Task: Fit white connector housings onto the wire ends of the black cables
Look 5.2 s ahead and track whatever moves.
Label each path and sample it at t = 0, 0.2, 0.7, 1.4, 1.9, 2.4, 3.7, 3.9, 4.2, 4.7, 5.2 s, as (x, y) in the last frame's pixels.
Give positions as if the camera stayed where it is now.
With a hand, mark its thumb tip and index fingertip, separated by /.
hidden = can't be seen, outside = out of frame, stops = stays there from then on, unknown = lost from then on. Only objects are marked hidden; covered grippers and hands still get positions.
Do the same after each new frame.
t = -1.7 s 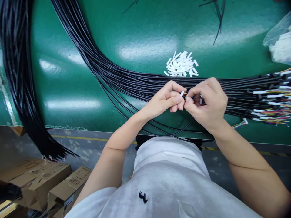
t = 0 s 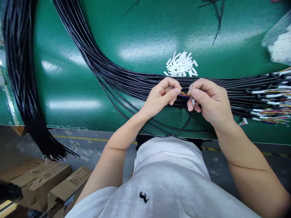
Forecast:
left hand: (184, 87)/(178, 90) (182, 84)/(176, 89) (183, 84)/(176, 89) (184, 91)/(183, 91) (183, 89)/(177, 93) (185, 91)/(178, 93) (185, 95)/(180, 91) (185, 98)/(180, 93) (183, 87)/(179, 86) (186, 94)/(177, 97) (184, 92)/(184, 89)
right hand: (190, 89)/(189, 94) (194, 87)/(192, 81) (200, 85)/(197, 85) (181, 91)/(187, 91) (190, 85)/(189, 89) (182, 94)/(184, 95) (186, 98)/(186, 100) (185, 98)/(185, 101) (190, 90)/(188, 90) (182, 96)/(182, 97) (187, 97)/(187, 99)

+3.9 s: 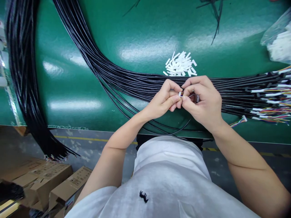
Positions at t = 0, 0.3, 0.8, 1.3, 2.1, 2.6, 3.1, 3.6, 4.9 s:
black cable with coloured wire ends: (181, 129) (180, 129) (175, 131) (176, 131) (178, 129) (179, 128) (179, 128) (174, 129) (210, 150)
white connector housing: (180, 94) (178, 88) (178, 90) (178, 92) (179, 91) (180, 91) (180, 93) (171, 86) (269, 168)
left hand: (184, 97)/(180, 93) (181, 87)/(178, 86) (185, 93)/(176, 97) (183, 91)/(183, 88) (184, 91)/(183, 88) (184, 94)/(183, 88) (185, 95)/(183, 90) (172, 83)/(175, 83) (174, 131)/(181, 127)
right hand: (184, 97)/(185, 101) (189, 89)/(188, 89) (182, 96)/(182, 96) (186, 96)/(186, 98) (187, 96)/(186, 98) (188, 95)/(187, 99) (186, 96)/(186, 99) (179, 98)/(180, 90) (221, 144)/(225, 142)

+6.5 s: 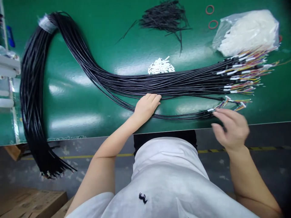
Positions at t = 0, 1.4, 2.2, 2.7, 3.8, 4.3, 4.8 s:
black cable with coloured wire ends: (186, 118) (181, 129) (212, 107) (196, 114) (163, 119) (165, 121) (165, 121)
left hand: (158, 101)/(160, 98) (150, 134)/(155, 135) (167, 131)/(171, 132) (165, 133)/(170, 126) (157, 87)/(155, 96) (157, 86)/(155, 93) (155, 87)/(155, 92)
right hand: (211, 121)/(210, 113) (213, 80)/(207, 91) unknown

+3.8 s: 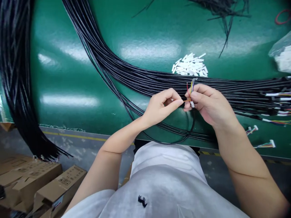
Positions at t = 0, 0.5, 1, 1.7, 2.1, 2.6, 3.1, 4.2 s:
black cable with coloured wire ends: (184, 139) (186, 141) (185, 140) (185, 142) (184, 141) (185, 142) (189, 139) (192, 141)
left hand: (190, 100)/(179, 106) (189, 98)/(179, 102) (186, 97)/(179, 100) (184, 92)/(176, 97) (192, 106)/(183, 104) (190, 102)/(179, 102) (185, 105)/(182, 103) (174, 59)/(175, 60)
right hand: (187, 94)/(188, 96) (188, 94)/(189, 96) (183, 100)/(189, 98) (189, 95)/(194, 97) (183, 98)/(190, 99) (179, 107)/(183, 107) (194, 94)/(190, 97) (189, 95)/(186, 96)

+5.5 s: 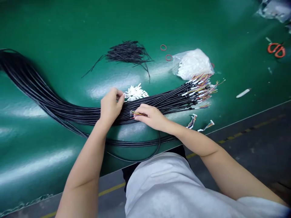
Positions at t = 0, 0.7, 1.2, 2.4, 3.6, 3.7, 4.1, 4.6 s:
black cable with coloured wire ends: (155, 153) (145, 149) (147, 148) (148, 149) (147, 147) (148, 147) (147, 150) (149, 149)
white connector housing: (124, 95) (130, 122) (132, 122) (132, 121) (132, 122) hidden hidden hidden
left hand: (122, 96)/(121, 96) (132, 122)/(134, 120) (134, 122)/(135, 120) (134, 122)/(135, 120) (132, 119)/(134, 118) (133, 119)/(135, 119) (132, 118)/(137, 119) (133, 120)/(136, 124)
right hand: (134, 117)/(134, 119) (139, 118)/(140, 121) (141, 119)/(140, 122) (139, 120)/(139, 121) (132, 115)/(141, 112) (133, 113)/(142, 110) (132, 124)/(144, 115) (137, 121)/(139, 119)

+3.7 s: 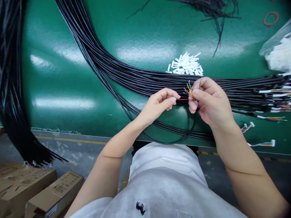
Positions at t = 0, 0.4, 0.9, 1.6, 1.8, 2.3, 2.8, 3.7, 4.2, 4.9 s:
left hand: (180, 97)/(179, 98) (183, 95)/(180, 99) (187, 99)/(177, 104) (183, 99)/(180, 97) (183, 100)/(179, 97) (184, 103)/(180, 100) (180, 94)/(178, 97) (180, 94)/(178, 97) (181, 96)/(179, 98) (185, 97)/(179, 102)
right hand: (189, 90)/(197, 90) (181, 103)/(199, 98) (179, 102)/(184, 101) (181, 99)/(188, 101) (182, 100)/(187, 102) (182, 101)/(184, 104) (187, 92)/(185, 95) (189, 91)/(192, 91) (190, 90)/(192, 89) (178, 103)/(187, 107)

